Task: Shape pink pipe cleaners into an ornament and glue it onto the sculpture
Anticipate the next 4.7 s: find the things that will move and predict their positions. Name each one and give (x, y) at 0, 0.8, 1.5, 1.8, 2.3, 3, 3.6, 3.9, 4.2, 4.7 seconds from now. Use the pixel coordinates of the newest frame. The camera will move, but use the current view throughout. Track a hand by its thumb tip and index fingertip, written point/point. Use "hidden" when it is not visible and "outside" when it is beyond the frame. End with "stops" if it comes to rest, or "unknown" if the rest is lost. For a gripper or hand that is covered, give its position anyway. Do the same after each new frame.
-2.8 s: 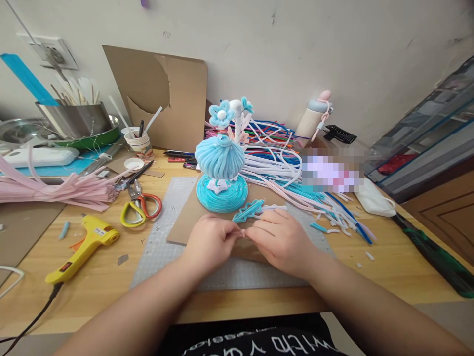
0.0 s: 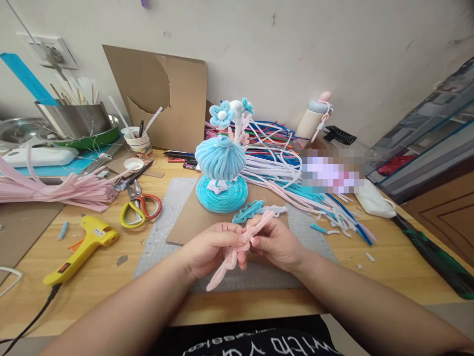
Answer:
pink zigzag pipe cleaner ornament: (233, 254) (245, 228) (238, 228) (238, 219) (240, 214) (239, 211) (240, 210) (232, 206) (222, 209) (224, 212)
left hand: (249, 240)/(247, 248) (241, 237)/(237, 248) (239, 222)/(237, 227) (230, 209)/(230, 207) (226, 206)/(230, 209) (223, 201)/(225, 209) (223, 201)/(223, 208) (231, 205)/(235, 206) (237, 214)/(236, 220) (243, 222)/(243, 226)
right hand: (252, 242)/(248, 239) (242, 231)/(248, 232) (252, 221)/(257, 233) (252, 222)/(253, 237) (257, 226)/(266, 240) (260, 217)/(267, 235) (259, 215)/(265, 231) (252, 221)/(249, 234) (244, 232)/(239, 237) (240, 228)/(242, 239)

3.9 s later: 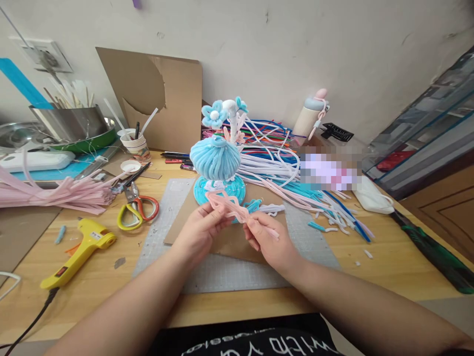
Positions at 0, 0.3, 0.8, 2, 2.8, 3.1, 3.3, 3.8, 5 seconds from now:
pink zigzag pipe cleaner ornament: (228, 207) (218, 210) (221, 212) (222, 212) (240, 231) (243, 238) (244, 241) (242, 239) (245, 251)
left hand: (226, 205)/(231, 206) (233, 214)/(232, 220) (239, 222)/(239, 226) (242, 221)/(242, 227) (232, 213)/(231, 217) (236, 218)/(236, 220) (239, 221)/(234, 226) (235, 217)/(235, 221) (241, 225)/(238, 231)
right hand: (248, 221)/(245, 234) (240, 232)/(236, 237) (236, 228)/(238, 239) (239, 230)/(240, 235) (238, 224)/(238, 230) (237, 233)/(242, 235) (235, 238)/(247, 240) (244, 216)/(236, 229) (240, 235)/(241, 243)

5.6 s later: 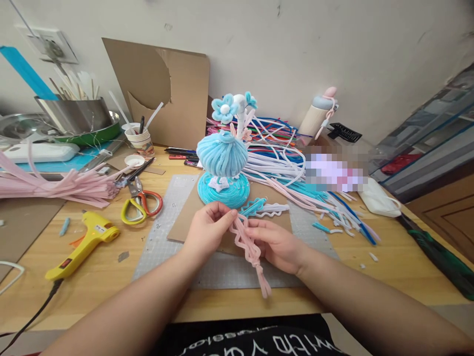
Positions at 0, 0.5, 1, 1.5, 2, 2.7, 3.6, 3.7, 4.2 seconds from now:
pink zigzag pipe cleaner ornament: (247, 241) (248, 236) (232, 216) (233, 216) (235, 213) (238, 214) (230, 204) (230, 210) (235, 248)
left hand: (239, 211)/(233, 217) (239, 211)/(233, 217) (237, 211)/(233, 217) (240, 214)/(239, 223) (236, 209)/(235, 212) (230, 205)/(226, 211) (216, 196)/(212, 202) (220, 202)/(216, 199) (253, 238)/(243, 248)
right hand: (244, 227)/(238, 234) (242, 232)/(241, 234) (244, 225)/(245, 226) (247, 220)/(251, 228) (245, 220)/(245, 230) (247, 218)/(255, 230) (253, 205)/(252, 217) (254, 209)/(255, 221) (270, 231)/(264, 234)

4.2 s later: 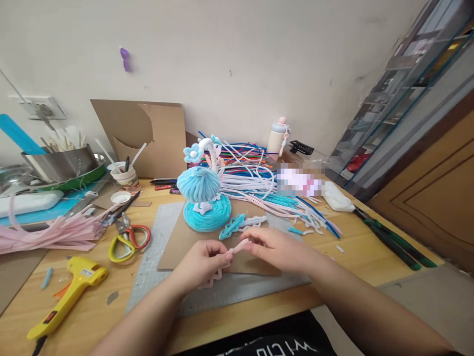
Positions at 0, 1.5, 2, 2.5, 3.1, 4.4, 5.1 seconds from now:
pink zigzag pipe cleaner ornament: (220, 265) hidden hidden (228, 242) (241, 254) (254, 268) (253, 263)
scissors with red and yellow handles: (128, 237) (128, 237) (119, 241) (167, 304) (307, 278) hidden (305, 271)

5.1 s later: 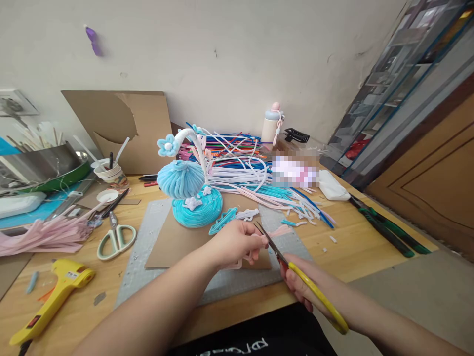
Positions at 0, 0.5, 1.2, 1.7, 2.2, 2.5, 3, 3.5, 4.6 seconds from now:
pink zigzag pipe cleaner ornament: (238, 261) (240, 262) (254, 222) (238, 246) (191, 264) (199, 268) (214, 224) (213, 225) (200, 234)
scissors with red and yellow handles: (290, 267) (292, 267) (299, 232) (307, 222) (299, 213) (298, 218) stops
short pink pipe cleaner offcut: hidden hidden (273, 244) (273, 244) (273, 244) (269, 250) (255, 214) (261, 220) (261, 220)
left hand: (270, 241)/(267, 249) (277, 241)/(270, 251) (280, 211)/(277, 215) (259, 224)/(254, 230) (205, 234)/(204, 234) (200, 237)/(200, 236) (200, 241)/(197, 236) (209, 239)/(209, 243) (206, 240)/(209, 241)
right hand: (283, 273)/(287, 283) (280, 266)/(289, 285) (282, 225)/(309, 257) (298, 224)/(305, 228) (299, 214)/(301, 208) (272, 251)/(267, 246) (251, 221)/(248, 213) (212, 222)/(214, 232) (206, 245)/(215, 251)

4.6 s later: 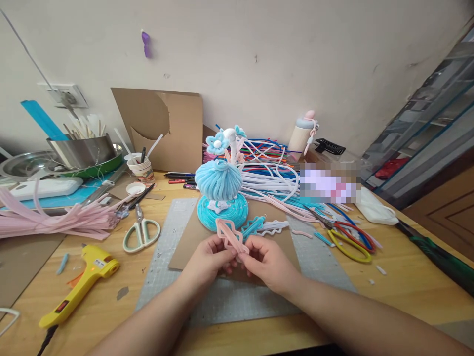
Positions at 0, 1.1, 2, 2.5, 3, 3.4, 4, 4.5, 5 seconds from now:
pink zigzag pipe cleaner ornament: (231, 237) (232, 245) (231, 244) (229, 241) (232, 244) (230, 257) (240, 269) (248, 283) (248, 283)
left hand: (241, 246)/(240, 247) (235, 246)/(237, 247) (231, 243)/(233, 247) (230, 241)/(232, 242) (230, 243)/(231, 248) (237, 246)/(234, 254) (242, 247)/(236, 255) (246, 255)/(241, 265) (248, 254)/(238, 263)
right hand: (238, 251)/(247, 259) (242, 241)/(248, 249) (245, 240)/(246, 248) (244, 239)/(245, 243) (244, 239)/(246, 246) (244, 237)/(246, 248) (242, 245)/(245, 250) (244, 244)/(242, 249) (246, 245)/(246, 254)

